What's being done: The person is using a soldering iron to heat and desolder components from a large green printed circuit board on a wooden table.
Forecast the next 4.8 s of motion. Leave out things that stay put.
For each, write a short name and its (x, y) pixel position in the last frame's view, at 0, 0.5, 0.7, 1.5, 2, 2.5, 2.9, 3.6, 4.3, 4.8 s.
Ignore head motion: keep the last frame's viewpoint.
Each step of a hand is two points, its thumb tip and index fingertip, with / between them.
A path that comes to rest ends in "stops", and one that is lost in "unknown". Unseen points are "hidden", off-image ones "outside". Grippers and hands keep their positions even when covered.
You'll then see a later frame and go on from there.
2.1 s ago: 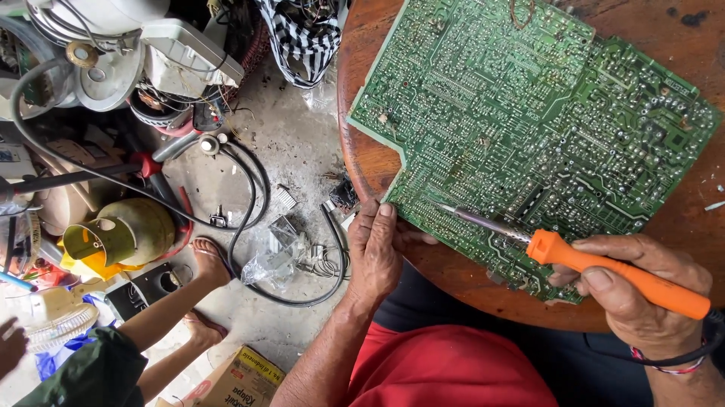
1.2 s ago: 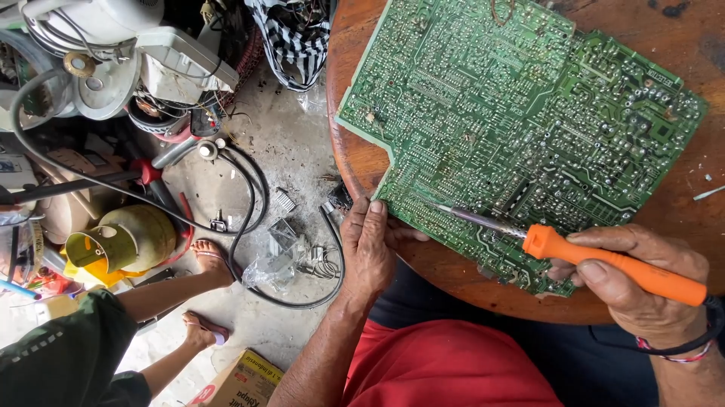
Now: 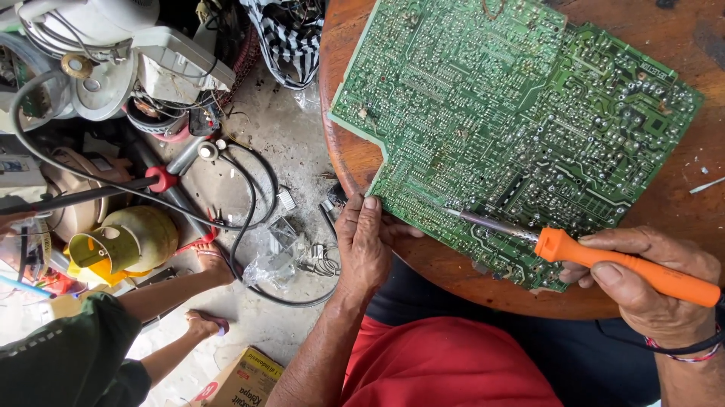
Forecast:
orange-handled soldering iron: (580, 254) (576, 256) (575, 256) (574, 257) (577, 261) (571, 260) (569, 260) (554, 249) (574, 253) (578, 250)
left hand: (373, 197)/(390, 195) (373, 197)/(386, 204) (372, 197)/(388, 198) (372, 196)/(391, 194) (371, 195)/(383, 211) (372, 195)/(389, 197) (373, 197)/(386, 205) (374, 195)/(394, 193) (374, 198)/(391, 186) (374, 198)/(389, 196)
right hand: (596, 259)/(583, 235) (591, 265)/(582, 236) (591, 263)/(581, 237) (583, 265)/(577, 240) (587, 271)/(578, 244) (577, 270)/(572, 247) (576, 271)/(573, 245) (564, 260)/(559, 235) (587, 266)/(581, 238) (593, 262)/(588, 233)

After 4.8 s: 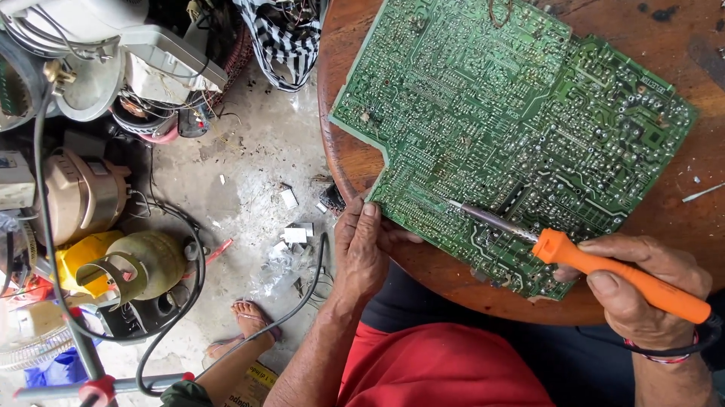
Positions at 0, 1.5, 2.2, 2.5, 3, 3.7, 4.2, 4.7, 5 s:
orange-handled soldering iron: (575, 258) (517, 275) (503, 287) (504, 283) (497, 279) (495, 284) (493, 282) stops
left hand: (372, 205)/(388, 203) (374, 204)/(391, 207) (376, 203)/(393, 209) (373, 204)/(396, 204) (374, 203)/(395, 207) (374, 204)/(395, 208) (374, 204)/(395, 211) (374, 204)/(388, 218) (374, 204)/(392, 212)
right hand: (591, 270)/(585, 241) (516, 301)/(530, 278) (498, 310)/(506, 292) (500, 310)/(509, 290) (491, 307)/(499, 288) (490, 310)/(498, 293) (486, 307)/(495, 291) stops

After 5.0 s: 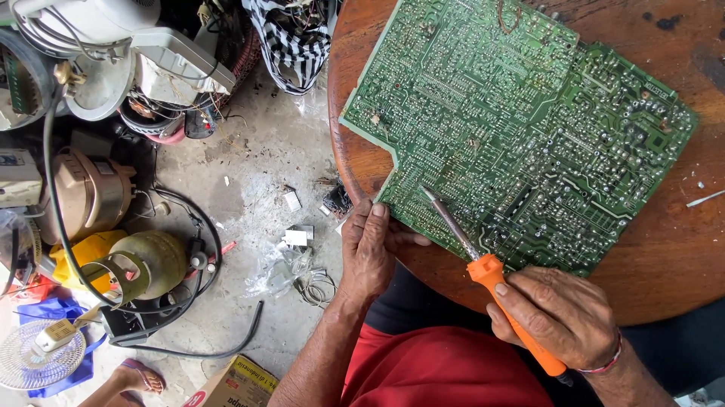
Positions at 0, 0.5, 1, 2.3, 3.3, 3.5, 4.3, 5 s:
orange-handled soldering iron: (494, 280) (496, 282) (491, 285) (500, 295) (508, 293) (510, 293) (515, 293) (516, 294)
right hand: (489, 307)/(497, 290) (490, 308)/(498, 291) (486, 313)/(496, 296) (495, 320)/(502, 306) (503, 319)/(514, 304) (504, 319)/(513, 303) (511, 320)/(519, 303) (513, 320)/(522, 304)

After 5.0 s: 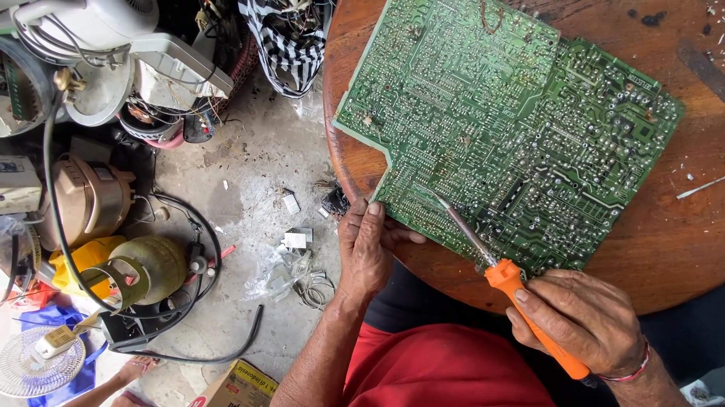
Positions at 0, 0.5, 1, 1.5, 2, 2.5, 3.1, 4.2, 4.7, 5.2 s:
left hand: (377, 203)/(395, 199) (377, 203)/(397, 198) (378, 202)/(398, 195) (381, 201)/(392, 212) (359, 207)/(371, 191) (68, 295)/(24, 339) (370, 219)/(366, 193) (392, 202)/(394, 201) (394, 201)/(406, 212) (391, 201)/(388, 221)

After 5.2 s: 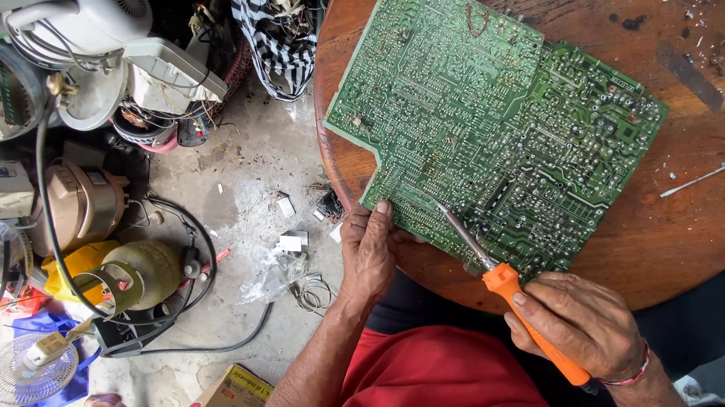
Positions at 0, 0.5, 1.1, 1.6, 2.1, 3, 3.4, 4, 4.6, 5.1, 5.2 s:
orange-handled soldering iron: (511, 292) (515, 291) (519, 291) (523, 292) (523, 292) (518, 289) (501, 280) (500, 280) (498, 282) (492, 277) (492, 278)
left hand: (383, 204)/(380, 223) (384, 204)/(387, 216) (384, 203)/(387, 221) (383, 203)/(383, 200) (382, 203)/(386, 214) (386, 203)/(382, 233) (387, 205)/(375, 228) (388, 204)/(391, 219) (389, 204)/(394, 206) (388, 203)/(398, 200) (389, 202)/(389, 217)
right hand: (507, 320)/(515, 297) (512, 320)/(520, 298) (515, 317)/(525, 299) (519, 317)/(526, 298) (521, 317)/(528, 298) (512, 316)/(523, 296) (497, 310)/(506, 288) (496, 310)/(503, 289) (494, 312)/(501, 291) (488, 303)/(492, 286) (488, 305)/(493, 286)

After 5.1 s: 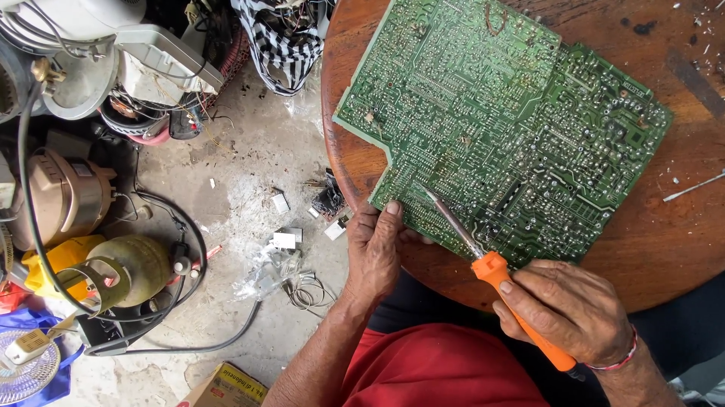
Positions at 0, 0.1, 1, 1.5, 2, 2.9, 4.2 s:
orange-handled soldering iron: (500, 279) (500, 280) (492, 278) (506, 285) (514, 291) (528, 299) (558, 295)
left hand: (394, 203)/(403, 200) (396, 202)/(394, 217) (397, 203)/(387, 229) (395, 203)/(406, 196) (394, 202)/(402, 206) (393, 202)/(401, 202) (400, 211)/(391, 216)
right hand: (495, 305)/(501, 288) (495, 306)/(502, 288) (488, 306)/(496, 287) (501, 311)/(508, 293) (509, 318)/(518, 299) (524, 326)/(532, 307) (566, 321)/(554, 293)

